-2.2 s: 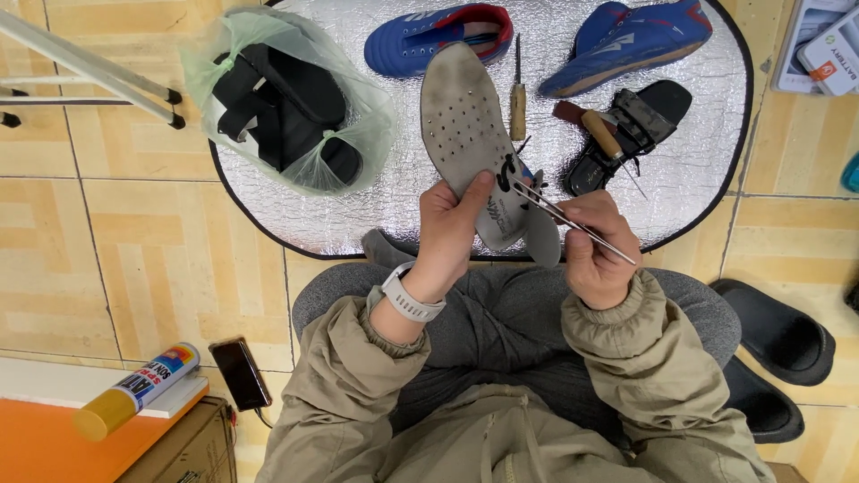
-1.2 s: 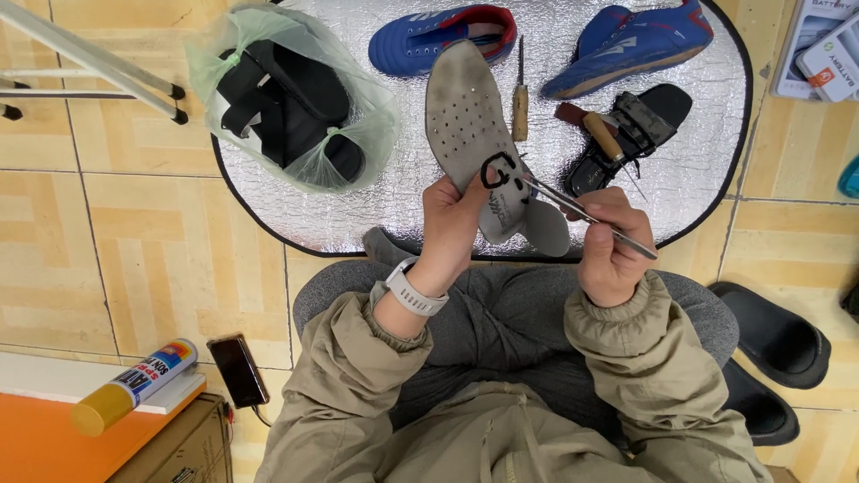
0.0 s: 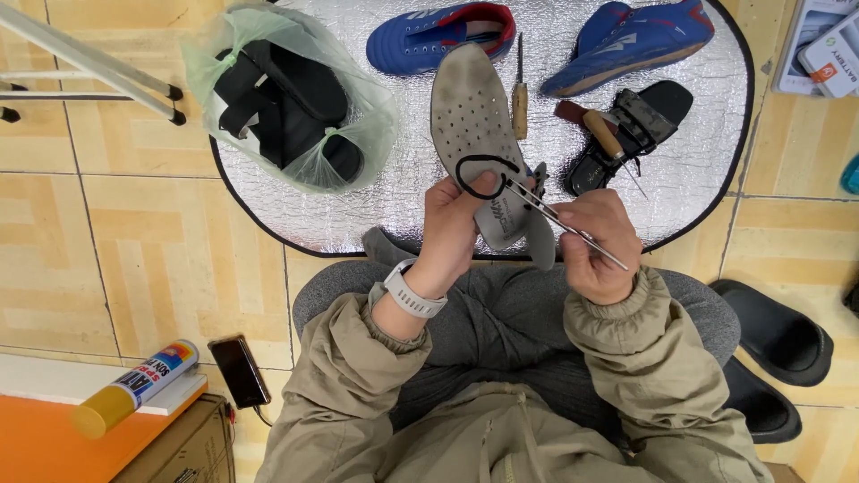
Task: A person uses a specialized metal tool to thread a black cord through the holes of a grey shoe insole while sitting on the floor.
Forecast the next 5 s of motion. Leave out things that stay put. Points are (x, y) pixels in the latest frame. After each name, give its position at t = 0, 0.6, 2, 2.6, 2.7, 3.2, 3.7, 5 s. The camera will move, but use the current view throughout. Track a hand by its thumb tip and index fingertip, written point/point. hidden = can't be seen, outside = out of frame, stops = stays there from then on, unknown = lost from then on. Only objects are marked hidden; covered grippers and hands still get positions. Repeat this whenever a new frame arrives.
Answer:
long metal tweezers: (568, 227) (595, 223) (560, 239) (569, 258) (572, 254) (557, 248) (565, 261) (572, 261)
black cord: (483, 176) (495, 178) (471, 187) (472, 202) (475, 199) (470, 201) (466, 202) (461, 199)
right hand: (563, 228)/(558, 217) (601, 227)/(587, 215) (556, 254)/(547, 237) (565, 265)/(551, 253) (570, 266)/(560, 252) (550, 261)/(541, 245) (560, 272)/(546, 261) (563, 267)/(554, 256)

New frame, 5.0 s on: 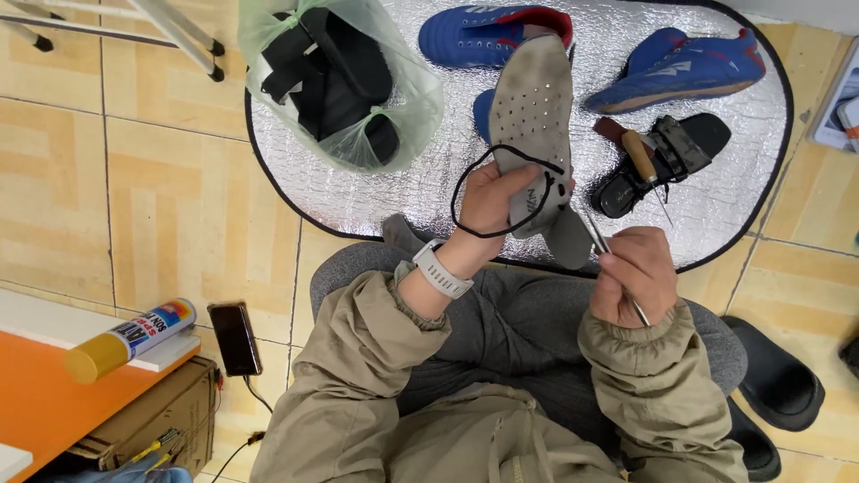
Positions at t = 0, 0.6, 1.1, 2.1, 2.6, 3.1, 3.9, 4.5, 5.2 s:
grey perforated insole: (532, 131) (547, 136) (522, 135) (509, 78) (665, 175) (640, 229) (459, 202) (382, 266) (576, 180)
long metal tweezers: (615, 266) (588, 248) (743, 225) (552, 170) hidden hidden hidden hidden hidden
black cord: (501, 190) (505, 202) (595, 221) (556, 102) hidden hidden (521, 189) (425, 238) (613, 203)
left hand: (531, 167)/(531, 165) (539, 178)/(541, 175) (517, 165)/(527, 162) (530, 112)/(515, 84) (663, 210)/(657, 168) (641, 272)/(625, 254) (481, 209)/(475, 192) (408, 277)/(390, 254) (598, 226)/(581, 200)
right hand: (605, 270)/(595, 258) (579, 258)/(571, 241) (743, 234)/(749, 212) (554, 182)/(556, 180) (606, 166)/(610, 160) unknown

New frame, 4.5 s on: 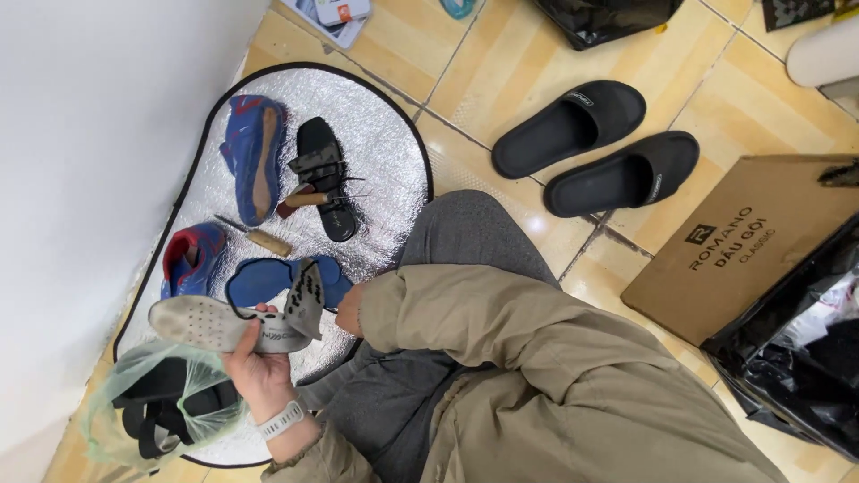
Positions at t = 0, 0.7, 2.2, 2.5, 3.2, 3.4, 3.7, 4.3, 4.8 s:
grey perforated insole: (225, 326) (326, 178) (347, 270) (327, 221) (353, 269) (351, 282) (353, 279) (356, 273) (348, 281)
long metal tweezers: hidden hidden (426, 194) (447, 204) (453, 233) (449, 235) (451, 234) (433, 214) (441, 210)
black cord: (262, 284) (364, 182) (368, 206) (391, 227) (370, 195) (382, 200) (376, 197) (371, 186) (400, 224)
left hand: (254, 324)/(236, 312) (362, 205)/(343, 192) (350, 226)/(354, 221) (355, 233)/(353, 216) (364, 239)/(368, 253) (378, 262)/(370, 266) (376, 258)/(371, 254) (373, 242)/(375, 264) (370, 257)/(365, 246)
right hand: (398, 173)/(399, 172) (468, 228)/(463, 220) (419, 210)/(400, 206) (448, 201)/(423, 203) (445, 236)/(435, 238) (441, 239)/(428, 241) (445, 236)/(432, 238) (437, 207)/(422, 216) (444, 207)/(428, 211)

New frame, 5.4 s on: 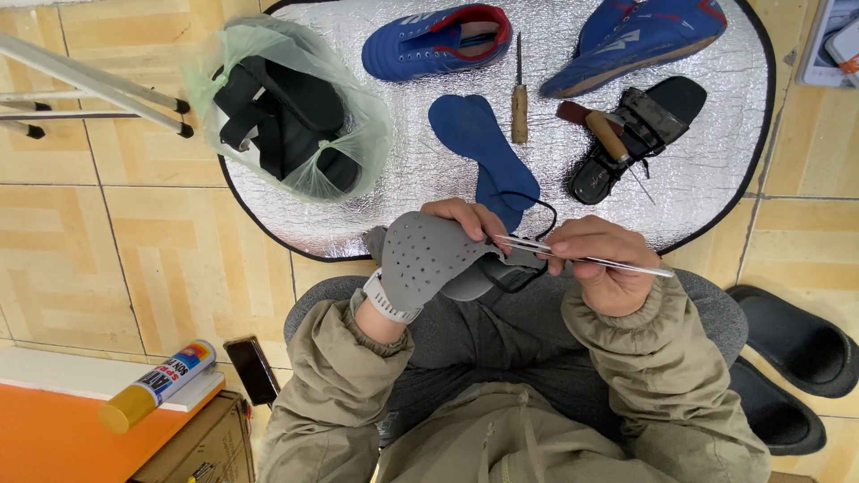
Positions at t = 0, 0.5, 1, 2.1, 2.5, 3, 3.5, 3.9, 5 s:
grey perforated insole: (432, 258) (430, 257) (459, 248) (475, 278) (475, 278) (477, 270) (483, 265) (482, 262) (490, 266)
long metal tweezers: (585, 256) (565, 277) (580, 256) (587, 279) (578, 230) (619, 243) (596, 224) (594, 224) (580, 221)
black cord: (530, 228) (527, 232) (520, 225) (520, 196) (513, 191) (513, 229) (502, 198) stops
left hand: (454, 247)/(476, 236) (431, 245)/(478, 237) (474, 208)/(469, 174) (485, 273)/(502, 245) (488, 267)/(499, 240) (488, 257)/(501, 237) (494, 258)/(502, 235) (496, 260)/(503, 235) (499, 266)/(505, 244)
right hand: (584, 267)/(559, 251) (555, 286)/(538, 270) (580, 262)/(559, 246) (575, 288)/(552, 274) (585, 231)/(560, 232) (620, 244)/(597, 235) (601, 221)/(573, 225) (602, 221)/(573, 224) (589, 213)/(566, 221)

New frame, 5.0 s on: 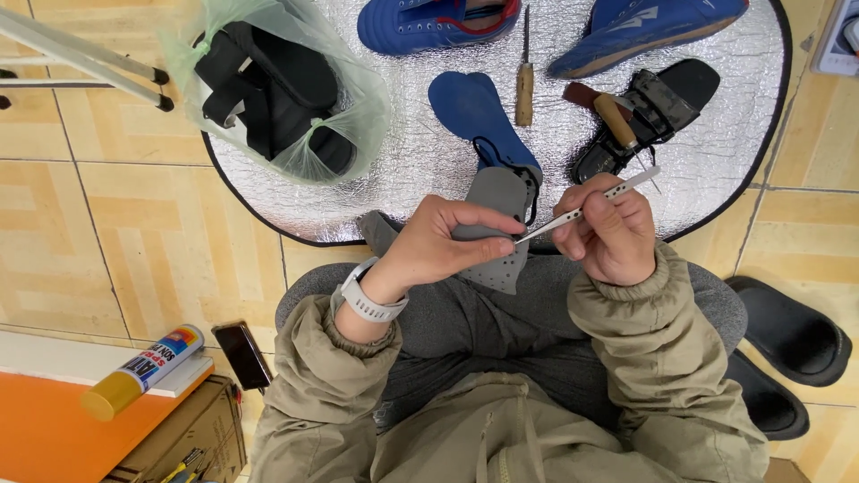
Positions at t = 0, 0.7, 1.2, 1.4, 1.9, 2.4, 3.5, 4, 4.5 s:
long metal tweezers: (588, 207) (607, 211) (587, 208) (621, 209) (602, 215) (634, 207) (647, 210) (607, 227) (637, 208)
black cord: (511, 177) (513, 186) (514, 186) (513, 192) (516, 194) (523, 225) (516, 215) (521, 214) (534, 194)
right hand: (597, 199)/(573, 206) (618, 209)/(588, 213) (604, 202)/(577, 207) (635, 206)/(605, 209) (610, 212)/(579, 215) (643, 208)/(612, 208) (651, 221)/(624, 207) (607, 228)/(580, 223) (649, 212)/(619, 209)

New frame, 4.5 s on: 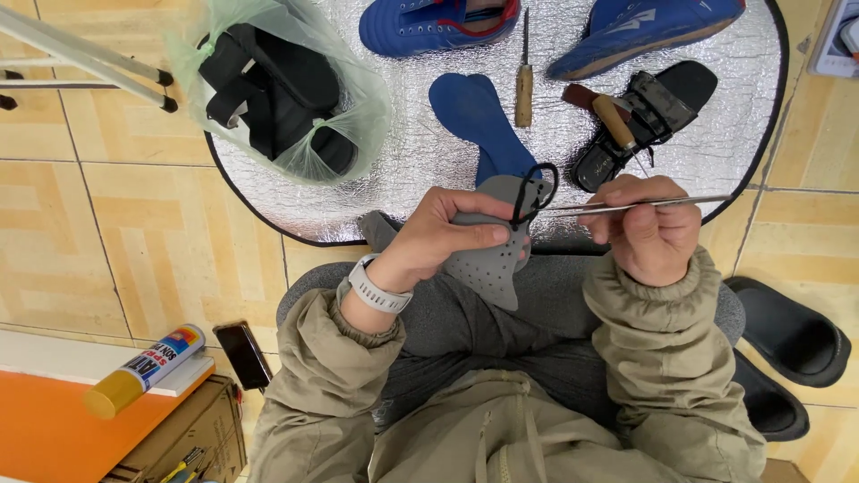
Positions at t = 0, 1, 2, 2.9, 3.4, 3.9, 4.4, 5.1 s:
long metal tweezers: (636, 205) (659, 198) (656, 205) (642, 209) (610, 212) (611, 216) (596, 218) (674, 146)
black cord: (534, 192) (517, 188) (511, 190) (518, 191) (527, 192) (520, 182) (518, 186) (529, 132)
left hand: (511, 241)/(517, 214) (507, 235)/(514, 209) (494, 230)/(512, 203) stops
right hand: (648, 209)/(619, 207) (666, 198)/(636, 195) (658, 214)/(633, 199) (648, 211)/(620, 206) (618, 211)/(591, 210) (611, 216)/(586, 211) (594, 217)/(572, 214) (667, 138)/(653, 132)

